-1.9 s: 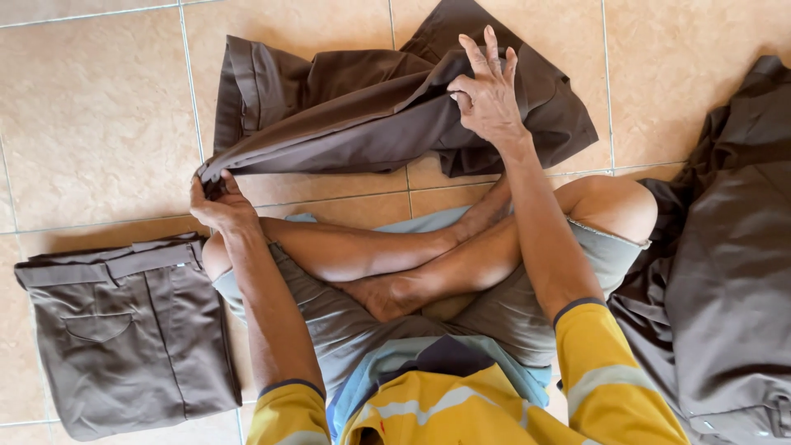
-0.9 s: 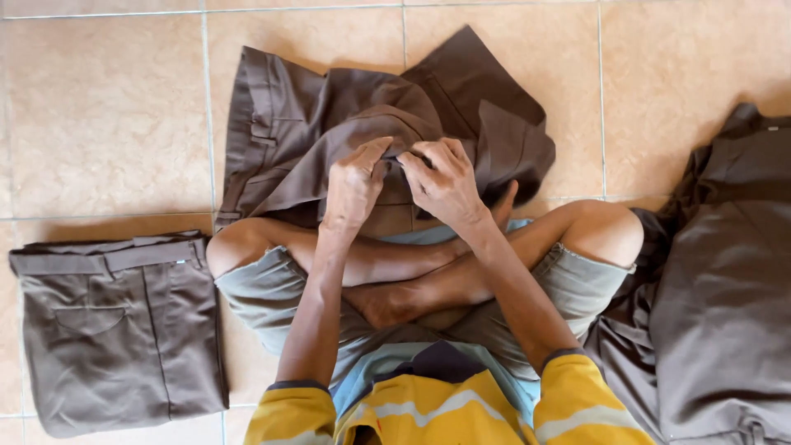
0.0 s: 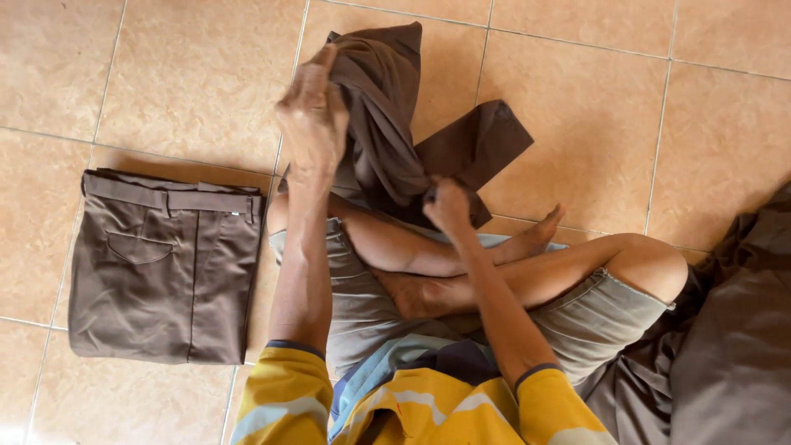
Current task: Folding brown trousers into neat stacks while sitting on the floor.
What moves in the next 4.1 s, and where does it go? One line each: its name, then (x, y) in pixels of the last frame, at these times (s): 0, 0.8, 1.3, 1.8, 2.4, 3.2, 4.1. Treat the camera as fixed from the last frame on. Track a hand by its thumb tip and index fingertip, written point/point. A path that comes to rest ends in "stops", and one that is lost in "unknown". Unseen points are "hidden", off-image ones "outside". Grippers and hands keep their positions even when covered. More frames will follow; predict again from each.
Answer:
brown trousers: (386, 130) (444, 140) (425, 137) (414, 130) (399, 133) (374, 144) (375, 147)
left hand: (317, 80)/(327, 49) (364, 200)/(367, 196) (334, 199)/(335, 197) (439, 171)/(390, 149) (408, 182)/(388, 143) (335, 142)/(325, 149) (241, 130)/(240, 145)
right hand: (437, 201)/(438, 174) (520, 199)/(549, 172) (550, 180)/(556, 164) (421, 167)/(406, 151) (485, 177)/(507, 161) (496, 180)/(525, 162) (493, 181)/(523, 163)

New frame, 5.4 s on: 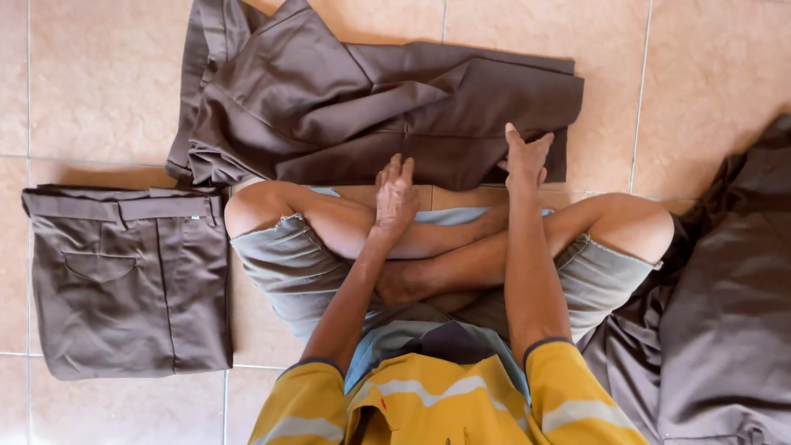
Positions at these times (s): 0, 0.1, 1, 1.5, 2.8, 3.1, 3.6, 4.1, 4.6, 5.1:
brown trousers: (368, 109) (369, 107) (374, 106) (374, 107) (377, 94) (375, 94) (368, 89) (378, 101) (380, 94) (373, 91)
left hand: (416, 188)/(411, 158) (406, 183)/(396, 161) (409, 149)/(413, 130) (321, 95)/(328, 82) (344, 157)/(345, 131) (345, 163)/(347, 139) (342, 159)/(337, 125) (365, 167)/(354, 144) (377, 163)/(377, 157) (340, 135)/(314, 114)
right hand: (516, 120)/(552, 132) (531, 121)/(553, 125) (432, 156)/(443, 105) (517, 91)/(510, 81) (539, 141)/(537, 140) (535, 151)/(539, 153) (547, 127)/(570, 125) (585, 122)/(588, 133) (591, 124)/(592, 123) (578, 129)/(588, 127)

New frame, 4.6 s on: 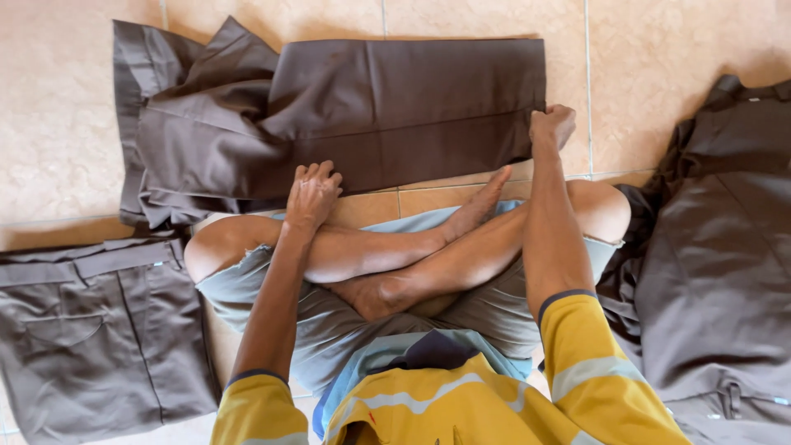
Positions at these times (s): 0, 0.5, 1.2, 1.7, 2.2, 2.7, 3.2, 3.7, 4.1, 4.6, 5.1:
brown trousers: (328, 121) (320, 119) (302, 121) (322, 119) (307, 118) (338, 124) (334, 119) (288, 118) (357, 111) (369, 106) (371, 107)
left hand: (336, 189)/(334, 184) (295, 167)/(265, 151) (305, 178)/(294, 146) (313, 172)/(310, 149) (316, 174)/(315, 155) (327, 175)/(318, 150) (335, 183)/(322, 152) (325, 183)/(322, 157) (328, 177)/(318, 154) (326, 188)/(310, 151) (327, 180)/(311, 148)
right hand: (539, 119)/(539, 118) (527, 126)/(536, 122) (468, 101)/(474, 105) (510, 99)/(540, 85) (470, 99)/(477, 97) (544, 92)/(575, 80) (509, 98)/(509, 99) (452, 90)/(463, 85) (524, 93)/(550, 90) (407, 139)/(415, 124) (412, 144)/(421, 113)

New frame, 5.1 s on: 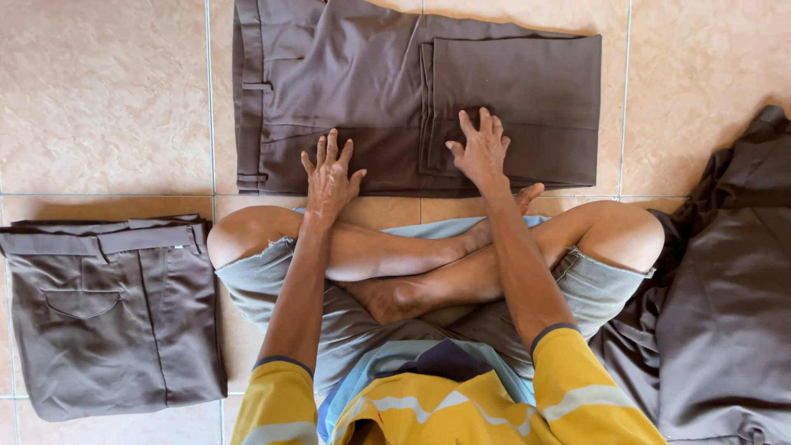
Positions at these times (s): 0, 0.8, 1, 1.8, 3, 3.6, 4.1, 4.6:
brown trousers: (414, 105) (316, 101) (304, 113) (411, 133) (412, 99) (419, 105) (333, 51) (411, 94)
left hand: (363, 174)/(351, 141) (344, 141)/(346, 121) (334, 138)/(329, 126) (430, 176)/(427, 167) (379, 160)/(372, 159) (360, 109)/(337, 87) (408, 2)/outside (427, 186)/(423, 169)
right hand: (450, 144)/(462, 115) (480, 120)/(495, 107) (484, 116)/(507, 110) (582, 78)/(587, 88) (428, 156)/(462, 124) (417, 161)/(448, 134) (469, 138)/(454, 137) (453, 157)/(469, 156)

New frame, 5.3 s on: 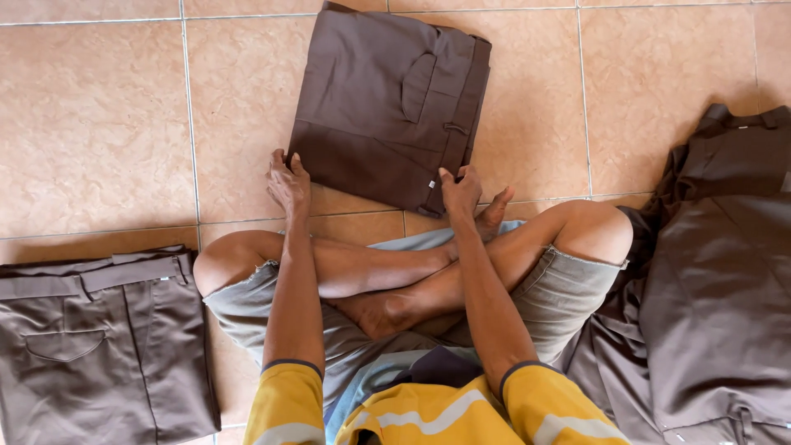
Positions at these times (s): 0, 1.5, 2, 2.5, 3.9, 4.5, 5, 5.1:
brown trousers: (389, 109) (389, 122) (394, 125) (392, 126) (397, 140) (394, 137) (375, 125) (366, 126)
left hand: (296, 157)/(288, 154) (326, 193)/(316, 199) (335, 199)/(321, 192) (323, 209)/(312, 208) (300, 125)/(305, 135) (310, 142)/(292, 150) (297, 194)/(275, 179) (296, 180)/(262, 175)
right hand: (445, 165)/(463, 171) (439, 193)/(436, 156) (441, 189)/(439, 156) (441, 188)/(438, 155) (364, 227)/(364, 226) (366, 221)/(362, 220) (415, 186)/(412, 172) (435, 178)/(446, 163)

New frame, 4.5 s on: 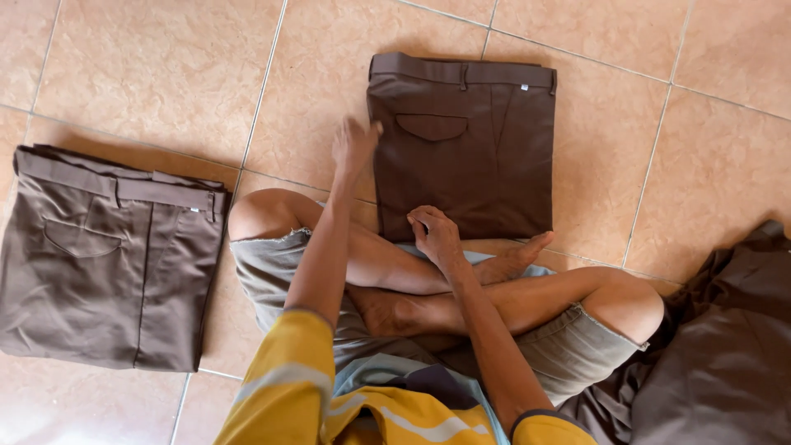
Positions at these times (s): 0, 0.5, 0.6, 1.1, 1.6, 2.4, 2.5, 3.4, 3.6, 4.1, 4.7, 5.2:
brown trousers: (462, 148) (448, 132) (439, 130) (431, 129) (431, 121) (432, 147) (433, 145) (426, 147) (434, 150) (437, 151) (436, 157) (357, 165)
left hand: (379, 128)/(358, 130) (349, 173)/(334, 152) (353, 160)/(325, 145) (384, 167)/(362, 147) (400, 182)/(376, 145) (404, 167)/(375, 133) (407, 165)/(375, 132) (354, 159)/(327, 144) (359, 160)/(339, 153) (365, 156)/(343, 150) (368, 164)/(340, 149) (272, 201)/(251, 176)
right hand: (411, 219)/(408, 217) (469, 200)/(471, 187) (488, 199)/(503, 188) (420, 235)/(423, 246) (508, 168)/(530, 157) (489, 201)/(509, 195) (475, 186)/(507, 167) (482, 175)/(511, 175) (489, 180)/(513, 180) (487, 177)/(517, 182) (485, 183)/(511, 183) (432, 146)/(428, 135)

